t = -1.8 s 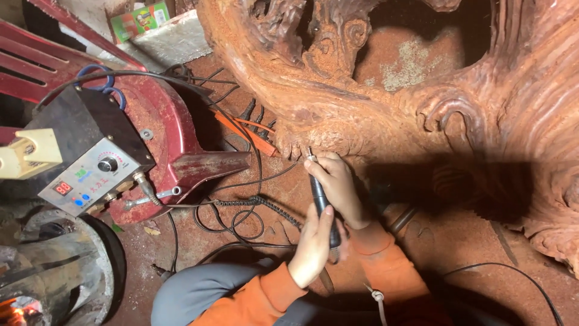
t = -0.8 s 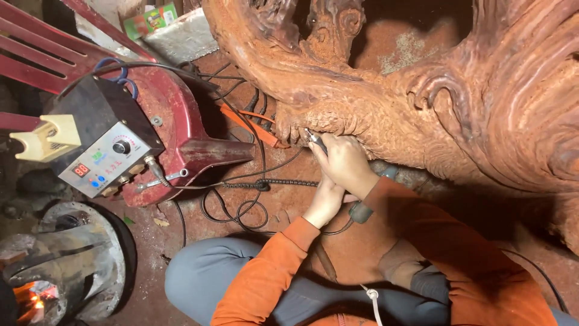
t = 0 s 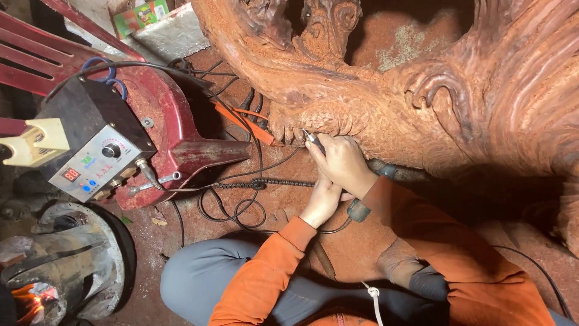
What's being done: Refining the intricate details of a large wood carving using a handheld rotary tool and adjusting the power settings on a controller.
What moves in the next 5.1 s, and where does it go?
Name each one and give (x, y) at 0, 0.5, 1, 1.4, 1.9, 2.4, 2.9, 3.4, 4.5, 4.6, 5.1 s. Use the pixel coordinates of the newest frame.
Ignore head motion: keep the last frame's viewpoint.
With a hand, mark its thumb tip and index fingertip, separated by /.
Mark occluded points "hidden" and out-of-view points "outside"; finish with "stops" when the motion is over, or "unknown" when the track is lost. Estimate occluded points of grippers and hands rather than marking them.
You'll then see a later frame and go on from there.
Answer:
black rotary carving handpiece: (331, 168) (333, 166) (326, 180) (325, 182) stops
left hand: (341, 176)/(333, 157) (343, 177)/(327, 154) (335, 186)/(330, 170) (335, 190)/(331, 173) (333, 190)/(330, 174) (332, 190)/(327, 173) (332, 191)/(328, 174) (330, 191)/(328, 174) (327, 192)/(324, 172) stops
right hand: (310, 145)/(323, 149) (310, 148)/(324, 151) (292, 153)/(310, 164) (292, 154)/(308, 165) (292, 153)/(310, 167) (288, 155)/(304, 168) (295, 150)/(311, 162) (294, 149)/(310, 162) (298, 145)/(310, 161) (297, 144)/(308, 162) (304, 142)/(317, 162)

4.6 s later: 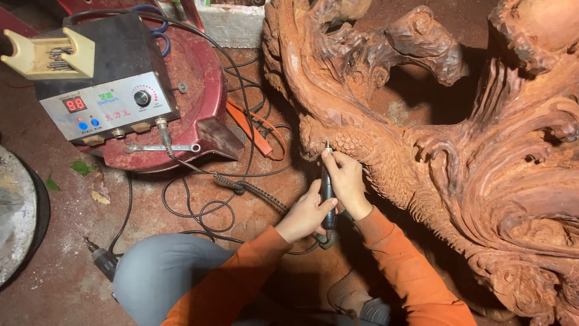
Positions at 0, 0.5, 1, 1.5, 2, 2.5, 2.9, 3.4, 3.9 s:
black rotary carving handpiece: (327, 191) (329, 190) (327, 188) (327, 190) (328, 191) (329, 192) (337, 191) (355, 182) (358, 175)
left hand: (334, 198)/(327, 184) (334, 200)/(328, 184) (331, 197)/(325, 183) (332, 200)/(325, 185) (333, 203)/(327, 186) (334, 204)/(329, 188) (339, 200)/(338, 186) (367, 208)/(368, 185) (368, 204)/(371, 183)
right hand: (323, 152)/(322, 171) (328, 153)/(329, 173) (328, 151)/(320, 165) (327, 155)/(326, 172) (329, 156)/(329, 171) (328, 159)/(328, 170) (326, 157)/(334, 174) (334, 165)/(352, 169) (335, 160)/(354, 164)

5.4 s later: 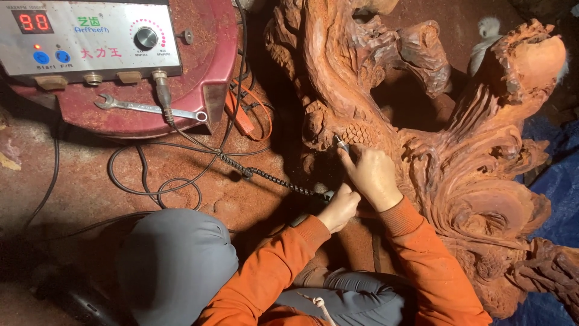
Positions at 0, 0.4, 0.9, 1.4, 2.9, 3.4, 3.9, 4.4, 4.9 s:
black rotary carving handpiece: (356, 166) (354, 165) (357, 166) (357, 166) (353, 172) (353, 172) (350, 174) (343, 187) (325, 174)
left hand: (359, 198)/(361, 183) (358, 197)/(359, 183) (361, 195)/(362, 181) (363, 195)/(362, 181) (357, 196)/(353, 187) (354, 193)/(349, 174) (352, 193)/(344, 177) (344, 199)/(332, 182) (329, 183)/(320, 178)
right hand: (341, 153)/(355, 161) (339, 151)/(353, 160) (341, 151)/(356, 161) (340, 150)/(354, 159) (340, 156)/(354, 167) (341, 152)/(355, 164) (340, 155)/(353, 165) (335, 161)/(344, 172) (332, 160)/(331, 170)

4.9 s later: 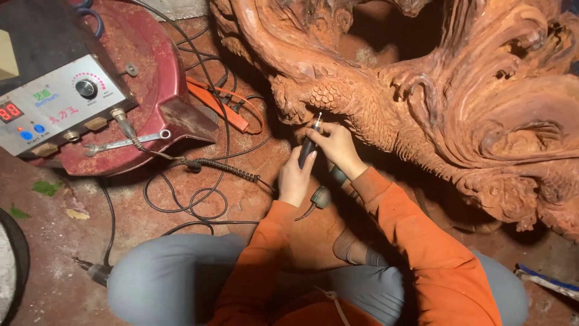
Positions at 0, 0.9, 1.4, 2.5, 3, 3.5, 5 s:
black rotary carving handpiece: (308, 148) (295, 138) (295, 137) (291, 138) (299, 150) (306, 143) (312, 142)
left hand: (313, 154)/(308, 152) (306, 146)/(293, 141) (306, 145)/(291, 139) (301, 148)/(284, 145) (307, 155)/(296, 152) (312, 152)/(303, 143) (319, 152)/(308, 139)
right hand: (305, 132)/(313, 141) (303, 120)/(298, 122) (302, 120)/(296, 123) (295, 118)/(291, 120) (296, 120)/(298, 135) (311, 118)/(309, 131) (319, 119)/(311, 128)

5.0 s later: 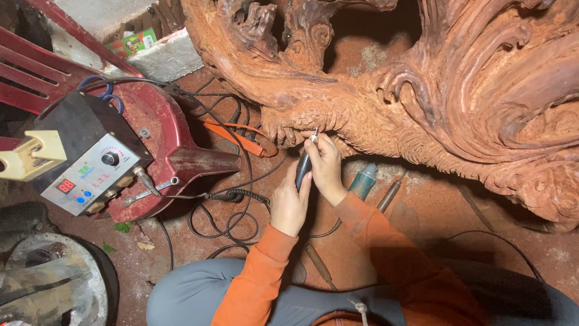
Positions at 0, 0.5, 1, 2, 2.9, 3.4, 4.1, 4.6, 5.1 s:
black rotary carving handpiece: (304, 166) (304, 164) (302, 165) (271, 180) (285, 157) stops
left hand: (309, 175)/(301, 162) (309, 174)/(301, 162) (308, 174)/(299, 161) (275, 190)/(270, 177) (286, 170)/(281, 144) (289, 171)/(283, 144) (286, 171)/(279, 144) stops
right hand: (306, 142)/(303, 151) (306, 141)/(303, 150) (304, 141)/(302, 148) (282, 153)/(267, 168) (291, 128)/(277, 139) (294, 127)/(279, 139) (289, 127)/(278, 142) (288, 125)/(281, 144) (288, 128)/(281, 146)

